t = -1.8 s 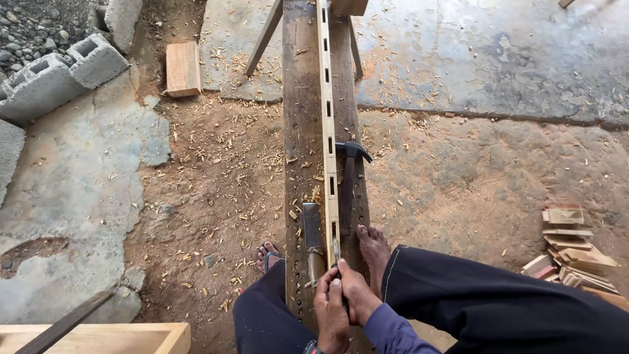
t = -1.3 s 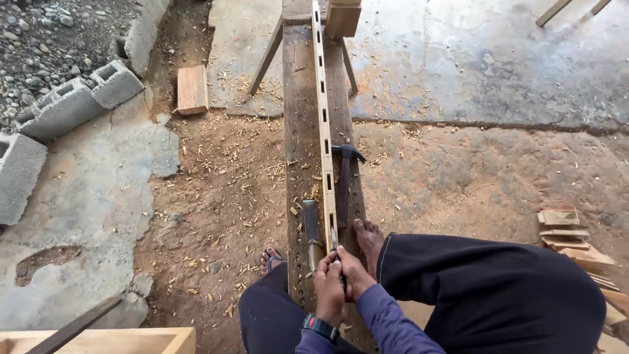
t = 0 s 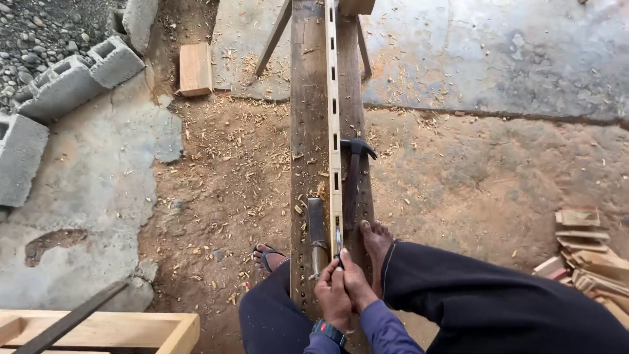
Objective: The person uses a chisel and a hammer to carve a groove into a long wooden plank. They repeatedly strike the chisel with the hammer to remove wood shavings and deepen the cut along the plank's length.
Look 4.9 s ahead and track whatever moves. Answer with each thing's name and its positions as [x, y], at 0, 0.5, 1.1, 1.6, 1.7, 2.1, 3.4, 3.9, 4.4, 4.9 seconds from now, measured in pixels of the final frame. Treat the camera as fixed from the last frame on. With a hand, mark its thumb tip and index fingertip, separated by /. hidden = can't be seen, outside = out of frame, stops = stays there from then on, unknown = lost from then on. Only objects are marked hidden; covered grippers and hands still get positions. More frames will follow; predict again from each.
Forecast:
narrow chisel with amber handle: [341, 260] [347, 266] [346, 270] [346, 274] [346, 259] [344, 267] [344, 274] [344, 268] [417, 261] [309, 191]
left hand: [338, 269]/[339, 260] [346, 280]/[347, 272] [344, 279]/[345, 272] [341, 272]/[342, 266] [342, 276]/[343, 269] [345, 271]/[346, 267] [345, 289]/[345, 283] [342, 281]/[344, 275] [434, 313]/[438, 275] [346, 191]/[327, 186]
right hand: [346, 251]/[337, 265] [355, 262]/[350, 254] [350, 264]/[339, 276] [349, 261]/[340, 276] [349, 249]/[340, 265] [348, 254]/[339, 267] [351, 269]/[342, 285] [351, 262]/[338, 276] [424, 241]/[393, 249] [361, 190]/[375, 189]

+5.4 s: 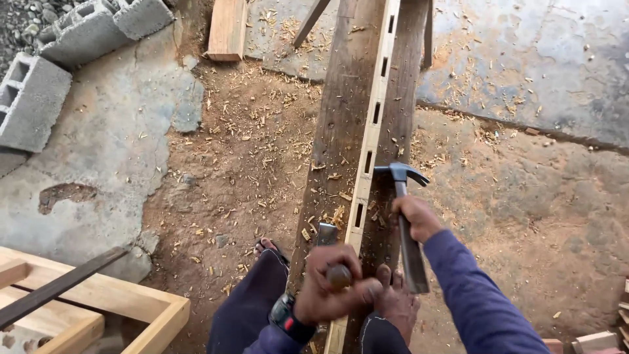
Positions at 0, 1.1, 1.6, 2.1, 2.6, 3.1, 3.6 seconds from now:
narrow chisel with amber handle: [337, 278] [351, 305] [346, 305] [340, 310] [351, 313] [355, 307] [348, 339]
claw hammer: [405, 214] hidden hidden [416, 327] [459, 341] [452, 323] [443, 301]
left hand: [376, 285]/[355, 282] [403, 335]/[399, 335] [388, 325]/[385, 322] [381, 322]/[375, 316] [397, 346]/[378, 345] [389, 314]/[379, 310] outside

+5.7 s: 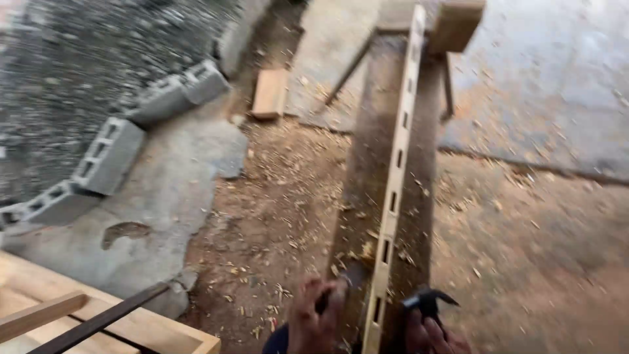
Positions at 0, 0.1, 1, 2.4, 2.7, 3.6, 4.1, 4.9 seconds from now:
claw hammer: hidden outside outside outside outside outside outside [460, 342]
wide chisel with wooden handle: [332, 291] [337, 303] [399, 286] [416, 328] [413, 321] [403, 328] [373, 295] [371, 306]
left hand: [342, 315]/[334, 304] [346, 300]/[341, 296] [440, 310]/[429, 274] outside/[448, 331] [433, 352]/[441, 325] outside [408, 309]/[390, 295] [399, 309]/[387, 306]

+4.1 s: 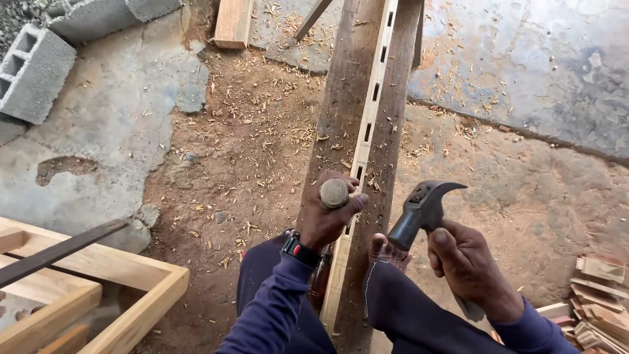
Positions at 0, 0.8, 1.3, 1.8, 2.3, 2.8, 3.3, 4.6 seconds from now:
claw hammer: [437, 230] [410, 217] [378, 215] [376, 215] [381, 224] [376, 226] [382, 237] [364, 217]
wide chisel with wooden handle: [334, 197] [330, 207] [330, 211] [336, 210] [338, 214] [340, 218] [342, 222] hidden
left hand: [367, 198]/[351, 188] [358, 201]/[347, 200] [358, 218]/[343, 197] [363, 211]/[357, 199] [365, 215]/[357, 207] [369, 220]/[360, 195] [367, 233]/[367, 211] [369, 231]/[361, 203]
right hand: [440, 233]/[433, 252] [407, 228]/[411, 242] [376, 230]/[398, 231] [371, 226]/[396, 232] [371, 240]/[397, 240] [377, 238]/[404, 247] [376, 247]/[403, 255] [364, 228]/[390, 235]

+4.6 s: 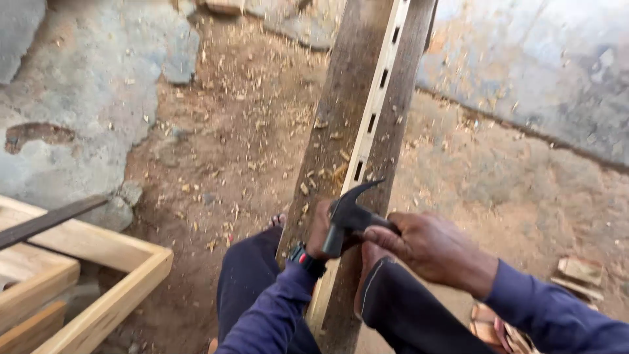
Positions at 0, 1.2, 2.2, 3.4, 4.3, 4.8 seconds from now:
narrow chisel with amber handle: [313, 282] [313, 282] [313, 282] [313, 282] [301, 292] [293, 296]
claw hammer: [371, 222] [418, 237] [404, 239] [437, 232] [435, 234] [421, 230]
wide chisel with wooden handle: hidden [338, 210] [350, 220] [321, 233] [303, 212] [303, 212]
left hand: [372, 234]/[364, 203] [367, 223]/[359, 218] [374, 237]/[366, 217] [352, 228]/[337, 202] [310, 308]/[301, 284] [289, 319]/[274, 306]
right hand: [372, 236]/[398, 241] [412, 249]/[437, 262] [401, 259]/[419, 265] [444, 227]/[423, 245] [443, 230]/[422, 247] [425, 228]/[408, 243]

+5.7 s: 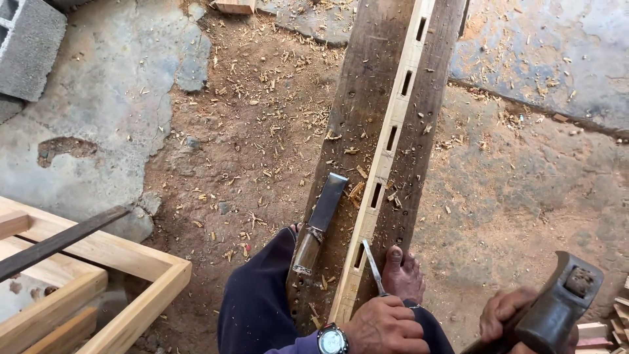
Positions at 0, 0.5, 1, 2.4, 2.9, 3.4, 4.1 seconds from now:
narrow chisel with amber handle: [385, 298] [380, 301] [366, 295] [400, 198] [412, 309] [402, 305] [367, 302]
claw hammer: [541, 317] [516, 318] hidden [483, 310] [559, 346] [563, 343] [442, 329]
left hand: [414, 348]/[420, 346] [402, 349]/[404, 339] [386, 329]/[377, 311] [442, 209]/[416, 217] [447, 331]/[435, 327] [434, 320]/[427, 313] [401, 339]/[385, 328]
right hand: [521, 345]/[504, 311] [528, 342]/[490, 317] unknown

